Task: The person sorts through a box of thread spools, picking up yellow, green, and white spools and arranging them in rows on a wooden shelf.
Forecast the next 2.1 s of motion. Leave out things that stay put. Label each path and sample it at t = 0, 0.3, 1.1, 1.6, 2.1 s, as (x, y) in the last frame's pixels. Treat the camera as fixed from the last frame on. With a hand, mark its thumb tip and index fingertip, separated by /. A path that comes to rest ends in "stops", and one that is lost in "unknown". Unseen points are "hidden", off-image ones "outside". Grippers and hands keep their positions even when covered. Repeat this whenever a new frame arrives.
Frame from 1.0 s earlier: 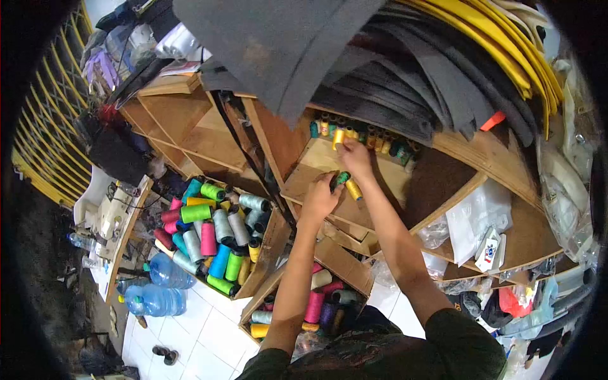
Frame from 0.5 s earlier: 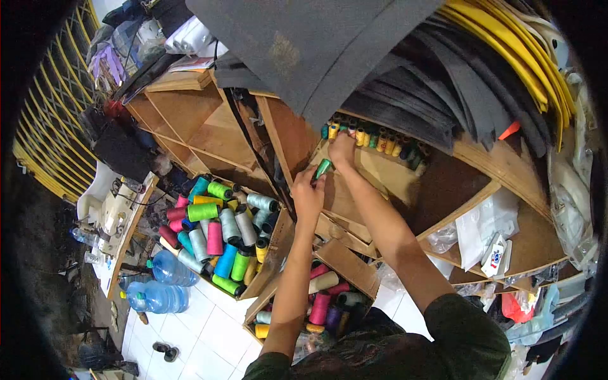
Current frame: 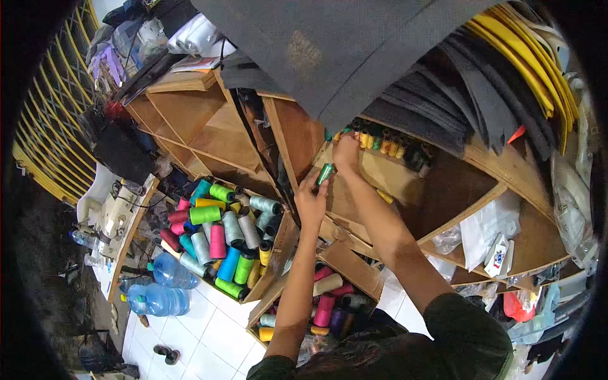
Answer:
green thread spool: (325, 174) (322, 171) (322, 160) (323, 160) (341, 161)
yellow thread spool: (369, 193) (369, 193) (354, 149) (344, 138) (345, 138)
left hand: (325, 181)/(316, 172) (325, 176)/(319, 171) (326, 167)/(321, 163) (326, 168)/(321, 163) (340, 174)/(334, 160)
right hand: (339, 142)/(346, 137) (362, 176)/(367, 170) (352, 152)/(358, 149) (344, 140)/(353, 135) (341, 166)/(346, 162)

